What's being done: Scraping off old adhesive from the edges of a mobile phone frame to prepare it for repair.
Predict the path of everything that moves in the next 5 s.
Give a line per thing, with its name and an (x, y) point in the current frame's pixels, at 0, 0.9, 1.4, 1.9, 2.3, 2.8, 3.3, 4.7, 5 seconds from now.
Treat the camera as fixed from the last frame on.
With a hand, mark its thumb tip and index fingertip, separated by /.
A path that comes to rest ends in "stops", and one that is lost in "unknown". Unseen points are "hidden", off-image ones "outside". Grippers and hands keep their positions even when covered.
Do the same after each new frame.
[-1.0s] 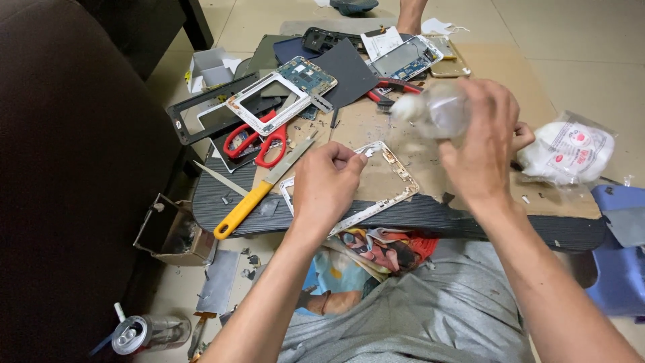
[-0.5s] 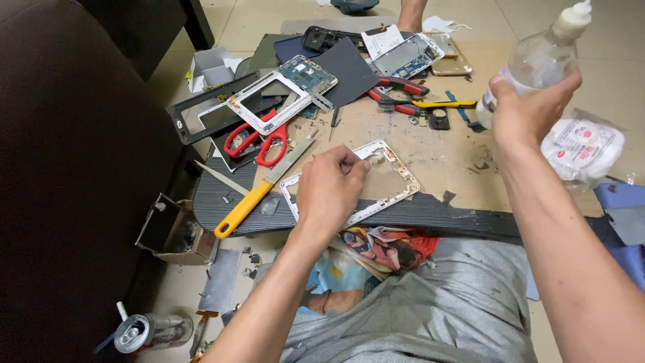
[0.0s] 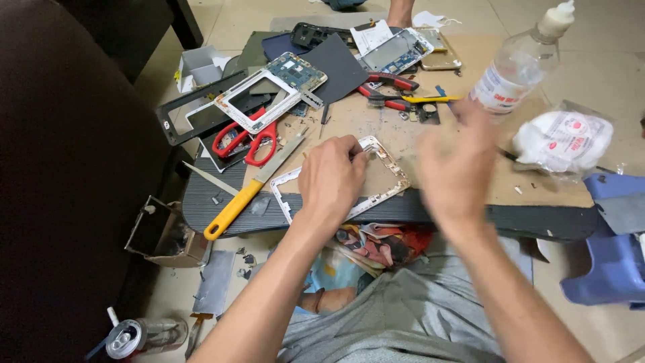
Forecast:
left hand: (360, 157)/(356, 160) (369, 152)/(362, 152) (371, 150)/(364, 156) (371, 151)/(366, 155) (366, 145)/(362, 149) (367, 150)/(361, 152) (357, 164)/(360, 171) (367, 171)/(367, 170) (361, 158)/(358, 161)
right hand: (431, 131)/(452, 105) (393, 162)/(392, 161) (392, 161)/(392, 160) (392, 164)/(392, 159) (393, 165)/(393, 160) (393, 165)/(393, 160) (373, 174)/(391, 154) (385, 166)/(387, 165) (376, 169)/(392, 153)

